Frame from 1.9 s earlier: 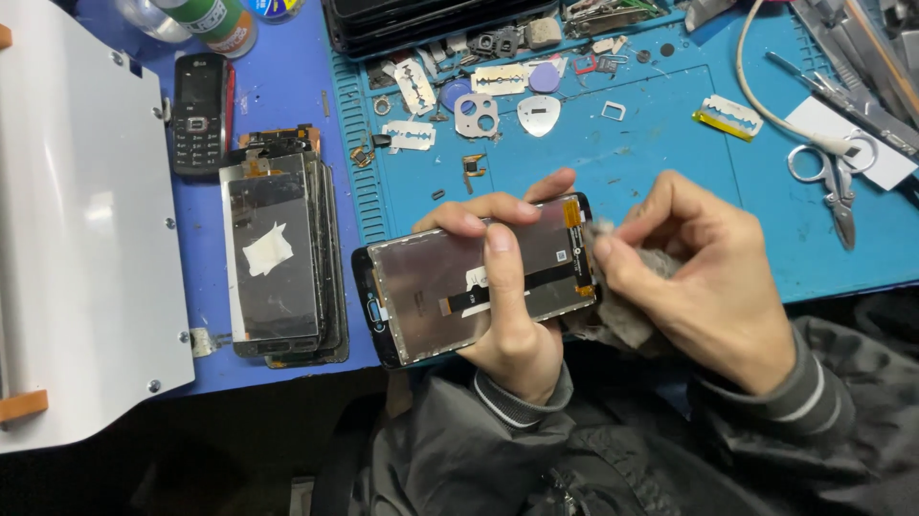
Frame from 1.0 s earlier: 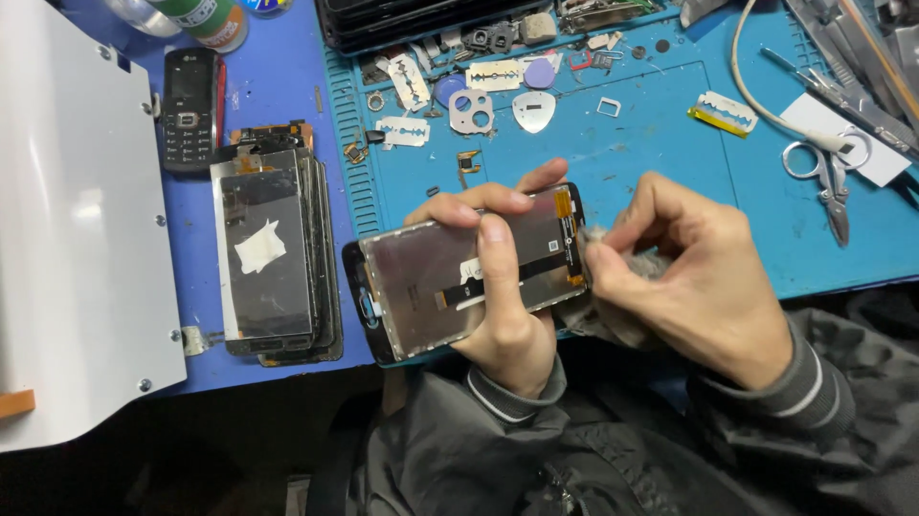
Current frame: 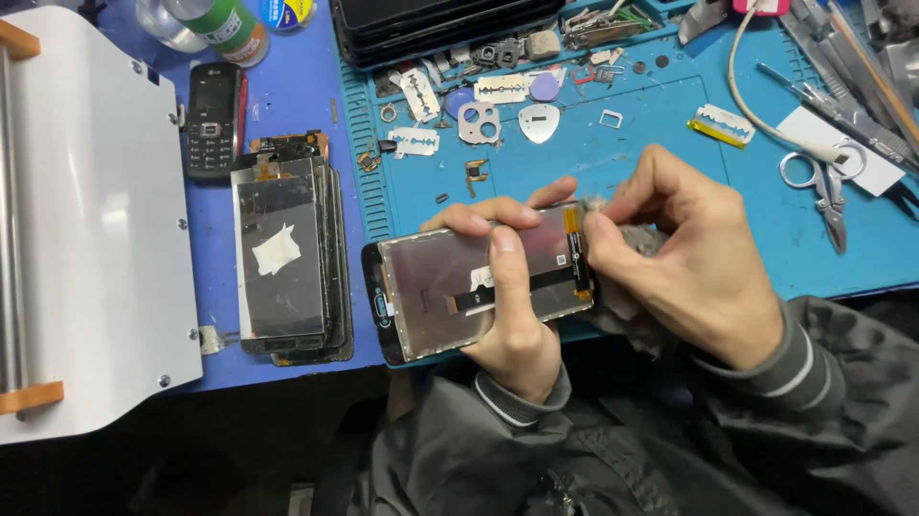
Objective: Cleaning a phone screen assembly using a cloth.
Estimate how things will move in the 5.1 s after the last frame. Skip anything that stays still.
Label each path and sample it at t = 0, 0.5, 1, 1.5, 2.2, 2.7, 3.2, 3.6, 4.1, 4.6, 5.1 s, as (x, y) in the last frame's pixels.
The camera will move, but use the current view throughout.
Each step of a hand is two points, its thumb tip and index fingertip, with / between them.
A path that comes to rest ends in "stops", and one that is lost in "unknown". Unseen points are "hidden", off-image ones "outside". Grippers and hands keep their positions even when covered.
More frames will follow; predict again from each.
black phone screen assembly with silver back and flex cable: (481, 281) (481, 285) (487, 280) (472, 264) (470, 261) (471, 264) (462, 284) (466, 284) (467, 288) (465, 281) (466, 278)
gray cleaning cloth: (627, 280) (632, 279) (635, 273) (621, 322) (632, 347) (638, 319) (623, 307) (627, 308) (628, 308) stops
left hand: (504, 228)/(488, 232) (500, 230)/(488, 233) (509, 225)/(494, 228) (482, 222)/(465, 219) (478, 219)/(459, 219) (483, 221)/(464, 222) (476, 233)/(461, 233) (480, 230)/(461, 234) (483, 234)/(468, 241) (478, 230)/(460, 234) (478, 227)/(464, 237)
right hand: (593, 214)/(617, 230) (594, 208)/(621, 223) (601, 206)/(625, 221) (590, 293)/(621, 301) (620, 308)/(642, 313) (619, 279)/(632, 280) (585, 284)/(615, 288) (590, 280)/(618, 288) (590, 294)/(619, 300) (583, 271)/(610, 276) (587, 275)/(608, 278)

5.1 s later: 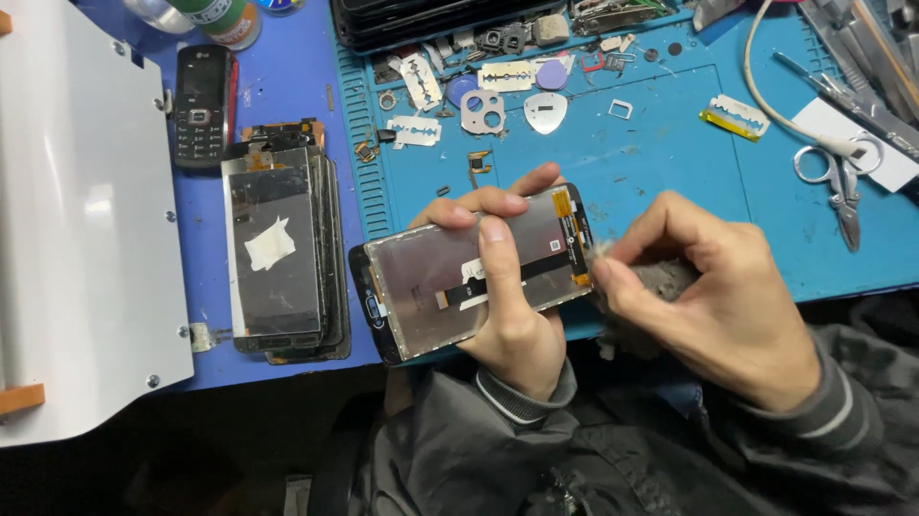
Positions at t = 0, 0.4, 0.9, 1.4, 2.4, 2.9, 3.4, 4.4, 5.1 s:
black phone screen assembly with silver back and flex cable: (474, 272) (467, 272) (466, 265) (466, 268) (472, 259) (472, 261) (458, 283) (474, 283) (497, 279)
gray cleaning cloth: (643, 298) (635, 298) (634, 294) (637, 305) (662, 307) (641, 311) (635, 307) (652, 295) (653, 242)
left hand: (487, 219)/(472, 229) (481, 221)/(463, 222) (479, 215)/(465, 219) (475, 220)/(461, 220) (476, 217)/(462, 216) (477, 220)/(460, 220) (472, 232)/(457, 235) (493, 233)/(472, 233) (513, 235)/(504, 229)
right hand: (597, 269)/(618, 273) (587, 275)/(609, 276) (588, 258)/(610, 259) (590, 291)/(610, 288) (649, 276)/(667, 273) (606, 293)/(622, 285) (592, 298)/(612, 294) (603, 281)/(624, 279) (633, 154)/(649, 171)

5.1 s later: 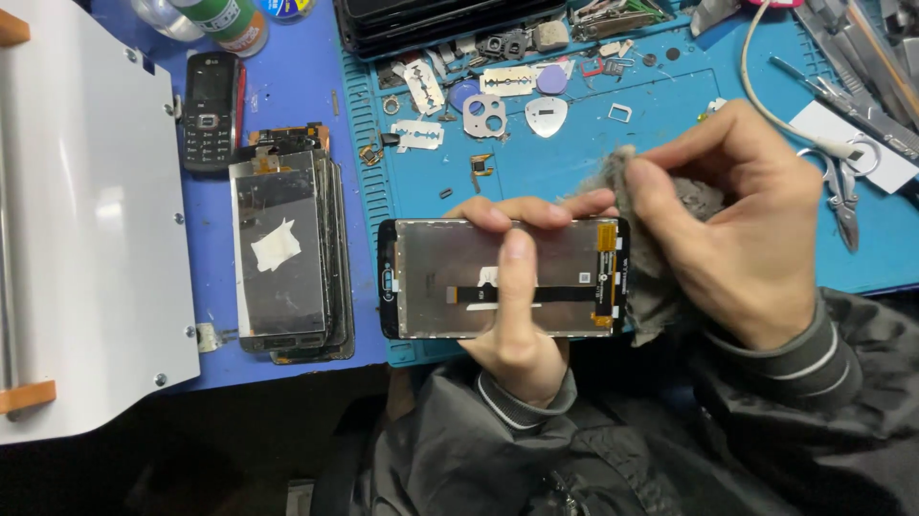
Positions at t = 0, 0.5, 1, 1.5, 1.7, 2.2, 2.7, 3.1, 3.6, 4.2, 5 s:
black phone screen assembly with silver back and flex cable: (503, 278) (500, 266) (501, 275) (505, 276) (505, 277) (508, 282) (507, 269) (514, 278) (550, 238) (565, 200) (558, 198)
gray cleaning cloth: (658, 244) (673, 268) (666, 268) (669, 261) (668, 272) (672, 260) (673, 264) (674, 262) (679, 289) (695, 307) (688, 314)
left hand: (519, 235)/(510, 229) (504, 231)/(494, 216) (517, 233)/(511, 224) (524, 229)/(518, 223) (524, 230)/(518, 223) (526, 237)/(520, 231) (520, 228)/(510, 220) (534, 229)/(529, 226) (562, 204)/(520, 146) (574, 205)/(550, 169) (580, 208)/(560, 187)
right hand: (638, 156)/(654, 173) (663, 217)/(670, 203) (626, 213)/(647, 216) (632, 201)/(646, 205) (632, 223)/(652, 229) (630, 211)/(653, 216) (656, 227)/(673, 180) (640, 214)/(650, 209) (683, 248)/(694, 244) (679, 272)/(682, 262) (665, 277)/(662, 285)

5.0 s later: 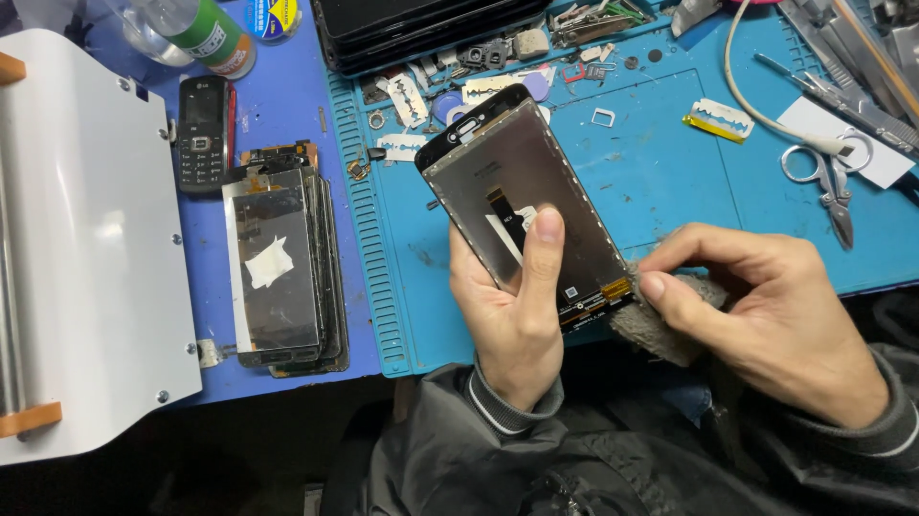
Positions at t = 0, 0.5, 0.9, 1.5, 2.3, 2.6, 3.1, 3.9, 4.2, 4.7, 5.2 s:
black phone screen assembly with silver back and flex cable: (526, 208) (552, 216) (607, 232) (571, 221) (556, 220) (586, 231) (572, 226) (606, 237) (609, 237) (542, 219) (605, 237)
gray cleaning cloth: (666, 315) (686, 274) (693, 189) (685, 227) (697, 285) (698, 197) (686, 215) (712, 182) (706, 171) (700, 305) (710, 168)
left hand: (546, 217)/(528, 196) (577, 222)/(559, 185) (628, 244)/(616, 186) (600, 227)/(588, 180) (571, 220)/(569, 200) (610, 238)/(603, 189) (593, 228)/(587, 190) (631, 250)/(617, 192) (631, 250)/(617, 187) (563, 225)/(545, 194) (630, 252)/(618, 204)
right hand: (642, 280)/(641, 288) (642, 248)/(654, 266) (672, 114)/(679, 141) (650, 191)/(657, 212) (648, 261)/(663, 284) (665, 162)/(673, 184) (646, 187)/(660, 207) (684, 146)/(687, 173) (688, 131)/(693, 152) (652, 310)/(685, 326) (682, 135)/(699, 158)

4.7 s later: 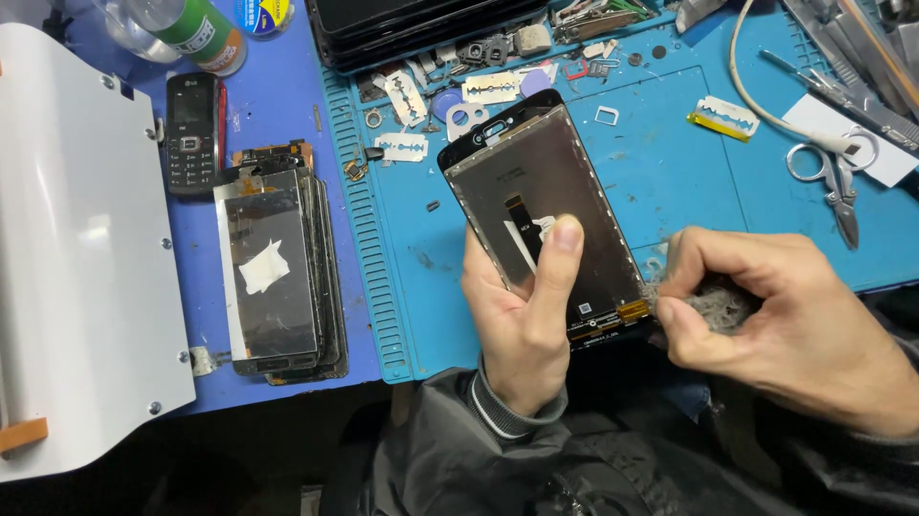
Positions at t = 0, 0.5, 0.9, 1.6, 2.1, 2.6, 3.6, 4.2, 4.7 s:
black phone screen assembly with silver back and flex cable: (546, 219) (608, 238) (556, 224) (533, 214) (539, 215) (544, 211) (561, 232) (567, 231) (554, 226)
gray cleaning cloth: (704, 305) (714, 168) (675, 238) (716, 278) (720, 256) (686, 304) (654, 202) (660, 264) (678, 295)
left hand: (567, 226)/(548, 194) (634, 252)/(621, 204) (579, 225)/(569, 203) (546, 211)/(521, 171) (554, 214)/(526, 166) (514, 225)/(510, 146) (497, 216)/(571, 187) (504, 215)/(575, 190) (488, 216)/(535, 254)
right hand: (655, 310)/(689, 327) (686, 134)/(703, 157) (636, 223)/(657, 241) (661, 264)/(689, 259) (696, 228)/(707, 226) (644, 275)/(661, 263) (609, 168)/(629, 131) (619, 205)/(625, 223) (633, 288)/(654, 275)

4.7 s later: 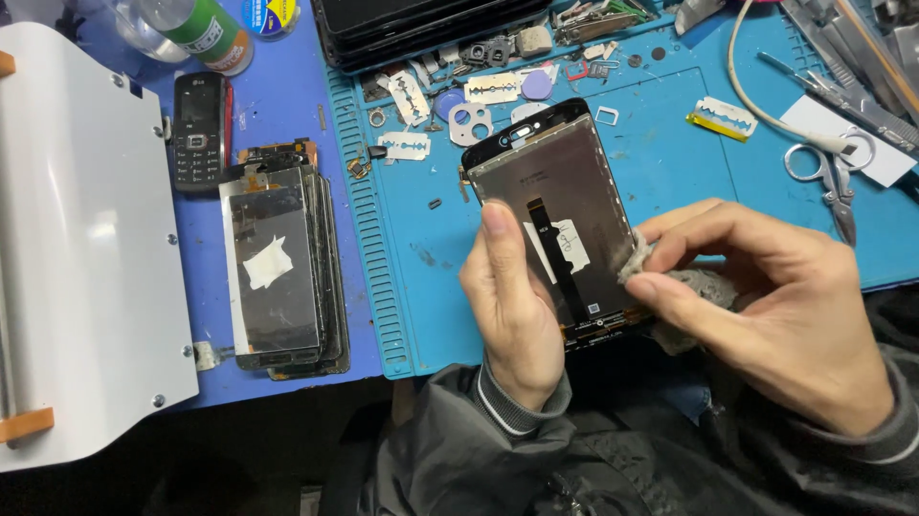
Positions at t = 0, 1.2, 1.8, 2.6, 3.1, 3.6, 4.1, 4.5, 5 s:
black phone screen assembly with silver back and flex cable: (557, 224) (562, 226) (599, 238) (588, 247) (581, 250) (575, 256) (596, 258) (581, 252) (571, 249)
gray cleaning cloth: (681, 294) (660, 309) (656, 228) (650, 242) (652, 260) (651, 264) (668, 259) (664, 286) (657, 282)
left hand: (491, 214)/(538, 252) (497, 216)/(529, 266) (565, 213)/(585, 180) (563, 217)/(567, 184) (555, 216)/(561, 183) (551, 220)/(557, 191) (574, 223)/(581, 192) (556, 217)/(565, 179) (543, 217)/(544, 170)
right hand: (636, 286)/(657, 273) (634, 280)/(637, 261) (652, 152)/(659, 182) (634, 193)/(634, 208) (632, 212)/(640, 235) (626, 213)/(643, 234) (647, 203)/(661, 231) (638, 240)/(653, 259) (631, 243)/(651, 261)

